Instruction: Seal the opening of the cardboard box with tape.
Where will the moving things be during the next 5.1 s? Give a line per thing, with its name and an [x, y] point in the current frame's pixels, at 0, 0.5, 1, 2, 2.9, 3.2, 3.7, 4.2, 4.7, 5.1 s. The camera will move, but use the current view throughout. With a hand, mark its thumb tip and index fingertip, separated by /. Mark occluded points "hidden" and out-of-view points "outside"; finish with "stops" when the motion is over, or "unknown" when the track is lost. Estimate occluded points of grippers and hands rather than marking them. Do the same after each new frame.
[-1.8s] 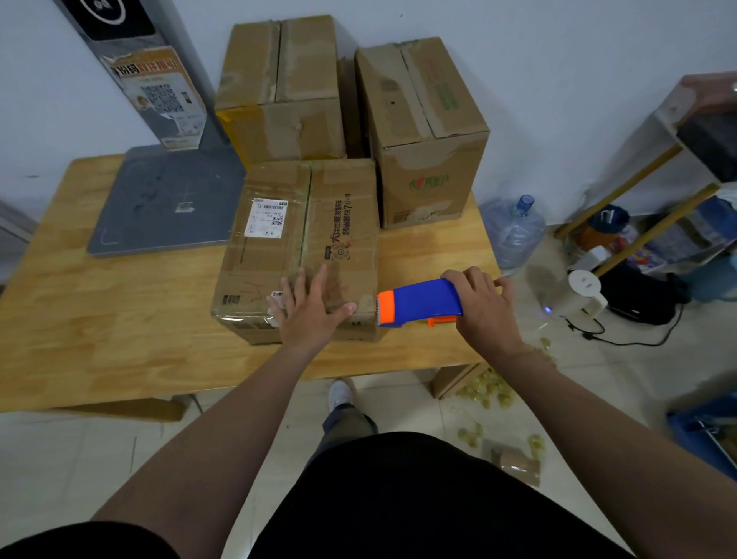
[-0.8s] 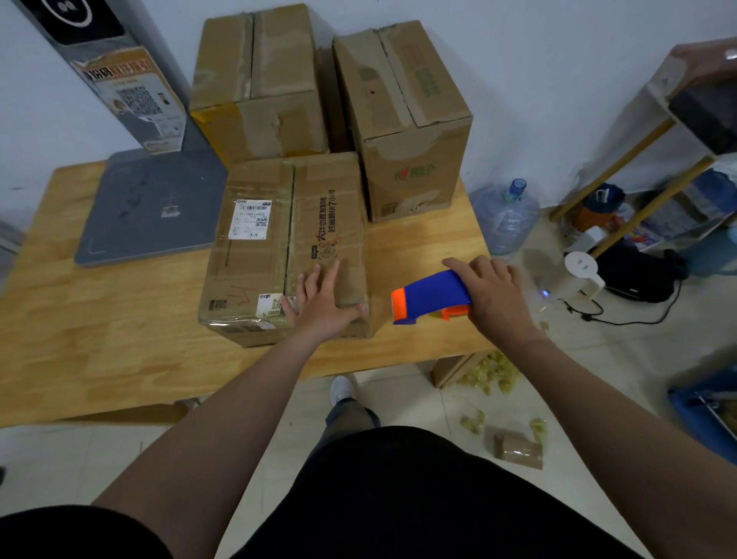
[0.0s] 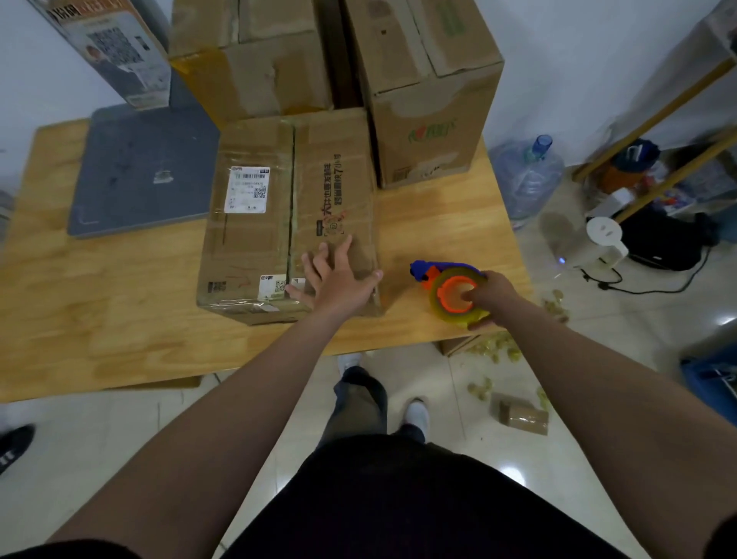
cardboard box with white label and black print: [293, 212] [281, 220] [265, 224] [265, 227] [280, 216] [278, 220] [275, 216] [273, 217] [273, 215] [281, 214]
blue and orange tape dispenser: [451, 289] [437, 278] [464, 278] stops
left hand: [382, 270]/[352, 239] [297, 276]/[305, 266] [246, 318]/[274, 292] [249, 318]/[231, 278] [248, 286]/[212, 265] [249, 287]/[194, 257] [280, 302]/[258, 242] [219, 317]/[219, 263] [243, 311]/[212, 240] [221, 316]/[216, 269]
right hand: [465, 298]/[472, 283] [416, 279]/[414, 248] [284, 330]/[270, 290] [280, 321]/[313, 279] [319, 275]/[382, 244] [328, 277]/[380, 240] [295, 307]/[292, 267] [317, 302]/[320, 263] [303, 285]/[325, 247] [376, 256]/[383, 247]

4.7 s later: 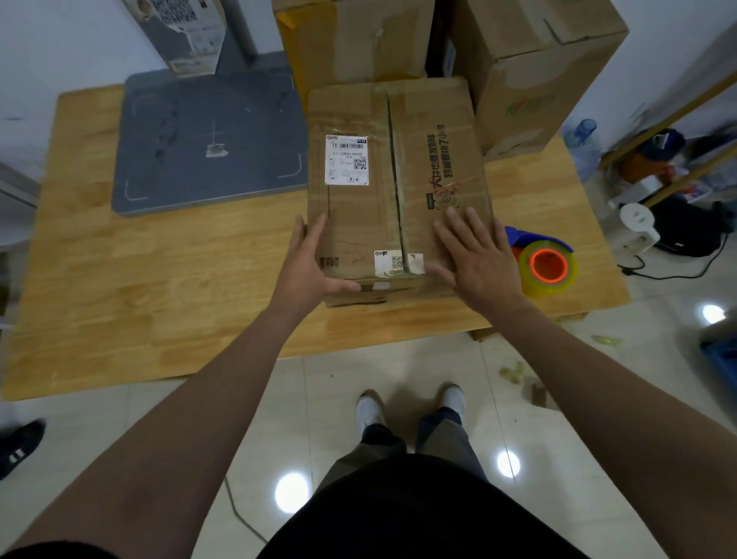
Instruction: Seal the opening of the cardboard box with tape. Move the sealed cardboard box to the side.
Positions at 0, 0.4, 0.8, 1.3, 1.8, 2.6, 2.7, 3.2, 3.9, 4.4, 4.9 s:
cardboard box with white label and black print: [397, 187] [396, 187] [396, 187] [397, 203] [350, 236] [201, 171] [192, 159] [166, 102] [148, 94] [141, 102] [141, 102]
cardboard box with yellow tape patches: [355, 35] [355, 35] [355, 35] [355, 35] [355, 35] [355, 35] [355, 35] [355, 35] [355, 35] [355, 9] [354, 21]
left hand: [363, 289]/[323, 213] [332, 295]/[317, 246] [342, 299]/[333, 268] [356, 257]/[317, 237] [328, 330]/[276, 279] [127, 220]/[104, 190] [116, 205]/[95, 174] [95, 139]/[77, 109] [112, 100]/[115, 67] outside outside
right hand: [431, 261]/[442, 222] [502, 231]/[498, 223] [501, 228]/[491, 231] [463, 241]/[486, 227] [428, 298]/[436, 240] [215, 199]/[220, 158] [200, 187]/[209, 144] [160, 130]/[178, 90] [173, 98]/[189, 56] outside outside

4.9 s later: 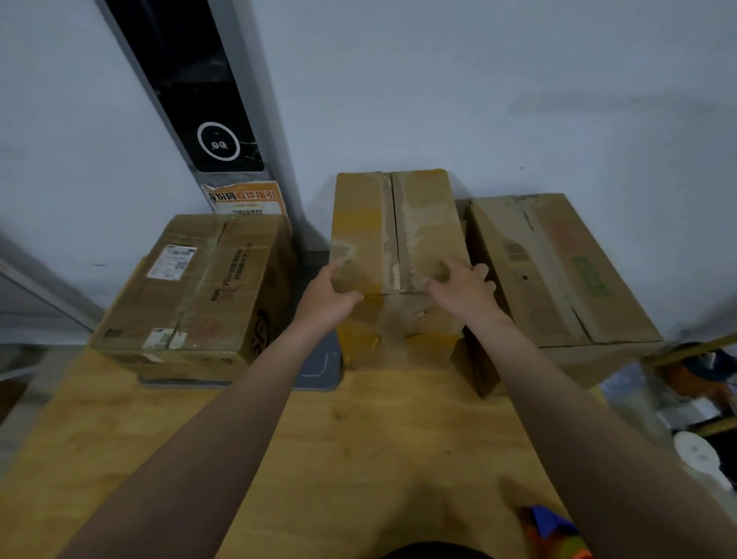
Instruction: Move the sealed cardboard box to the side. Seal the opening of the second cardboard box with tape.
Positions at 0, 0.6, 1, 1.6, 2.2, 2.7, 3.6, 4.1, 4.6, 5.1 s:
cardboard box with yellow tape patches: [397, 265] [397, 390] [412, 492] [422, 473] [367, 504] [342, 539] [355, 439] [344, 420] [350, 425] [369, 467]
blue and orange tape dispenser: [555, 535] [555, 535] [555, 535] [555, 535] [555, 535] [555, 535] [555, 535] [566, 554] [569, 483] [548, 371]
left hand: [363, 289]/[339, 258] [332, 479]/[330, 413] outside [403, 432]/[385, 349] [320, 473]/[273, 398] outside/[190, 511] [528, 502]/[505, 444] [566, 454]/[539, 433] [577, 422]/[554, 388] [482, 351]/[472, 350]
right hand: [421, 278]/[443, 262] [417, 464]/[449, 424] outside/[486, 558] outside/[463, 507] outside/[424, 524] outside [574, 524]/[578, 492] outside/[605, 536] [626, 519]/[617, 479] [600, 436]/[597, 390]

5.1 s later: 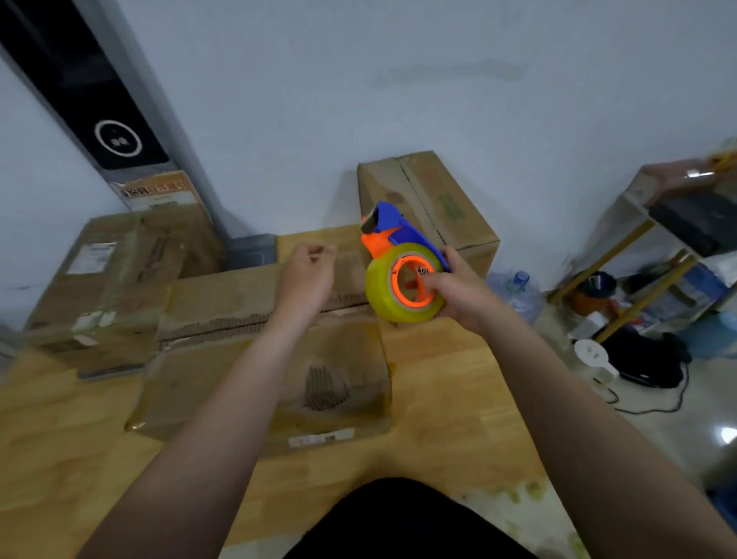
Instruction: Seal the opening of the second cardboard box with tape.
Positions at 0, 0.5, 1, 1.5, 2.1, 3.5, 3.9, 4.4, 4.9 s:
cardboard box with yellow tape patches: [271, 352] [271, 352] [271, 352] [271, 352] [271, 352] [286, 358] [295, 357] [282, 359] [286, 358]
blue and orange tape dispenser: [403, 267] [282, 272] [193, 286] [186, 278] [220, 288] [260, 300] [264, 301] [269, 301] [273, 298]
left hand: [329, 243]/[329, 250] [206, 236]/[232, 255] [160, 278]/[176, 288] [174, 308]/[164, 316] [172, 292]/[176, 297] [144, 344]/[162, 361] [163, 355]/[169, 363] [153, 321]/[158, 345] [153, 324]/[164, 344]
right hand: [420, 289]/[418, 261] [317, 281]/[300, 237] [228, 289]/[226, 236] [233, 276]/[207, 229] [266, 292]/[242, 248] [307, 297]/[271, 262] [317, 298]/[272, 262] [317, 299]/[276, 262] [322, 298]/[279, 259]

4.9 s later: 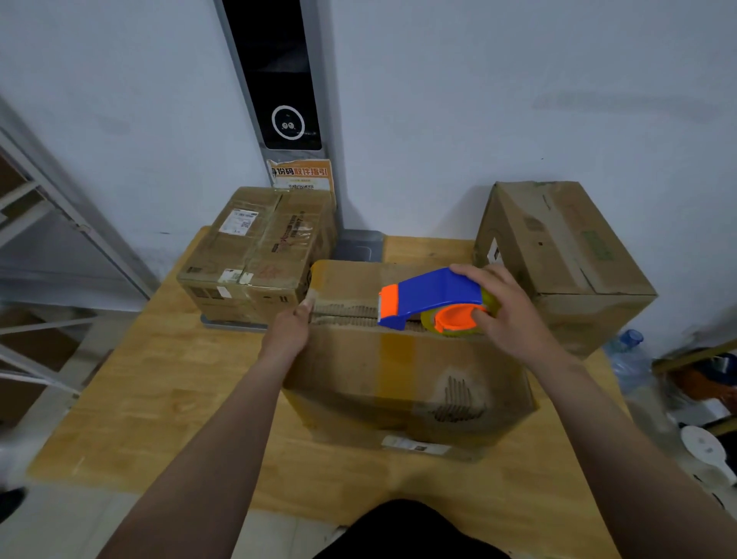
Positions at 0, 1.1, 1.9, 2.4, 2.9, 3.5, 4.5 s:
blue and orange tape dispenser: [440, 301] [494, 304] [489, 305] [488, 305] [495, 307] [562, 322] [553, 330]
left hand: [306, 295]/[303, 315] [356, 327]/[332, 302] [409, 339]/[379, 303] [420, 340]/[396, 303] [426, 343]/[399, 304] [441, 340]/[407, 305] [469, 356]/[430, 319]
right hand: [477, 312]/[454, 264] [530, 311]/[509, 267] [523, 309]/[504, 268] [523, 312]/[505, 268] [535, 317]/[511, 269] [592, 328]/[578, 283] [577, 333]/[568, 288]

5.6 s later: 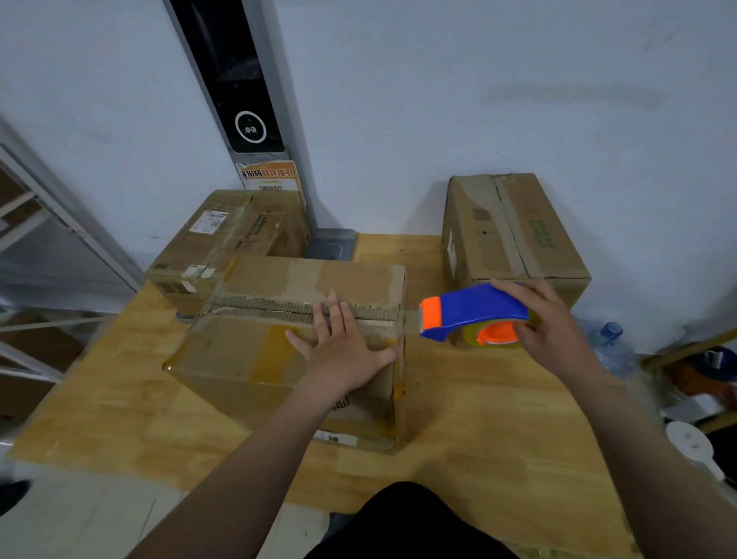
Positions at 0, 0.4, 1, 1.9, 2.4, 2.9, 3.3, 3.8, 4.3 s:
cardboard box with yellow tape patches: [297, 346] [299, 343] [300, 341] [312, 328] [296, 330] [290, 337] [287, 339] [290, 338] [295, 343]
blue and orange tape dispenser: [479, 315] [485, 320] [478, 336] [480, 424] [461, 403] stops
left hand: [401, 345]/[341, 298] [401, 339]/[388, 300] [404, 342]/[430, 324] [400, 341]/[421, 292] [390, 334]/[376, 276] [290, 320]/[306, 295] [257, 326]/[255, 299] [260, 318]/[229, 289] [260, 313]/[223, 274]
right hand: [517, 324]/[494, 275] [526, 336]/[504, 283] [512, 340]/[482, 300] [504, 424]/[483, 395] [475, 381]/[474, 354] [305, 313]/[315, 299] [330, 329]/[355, 305] [337, 331]/[393, 305] [332, 335]/[394, 302]

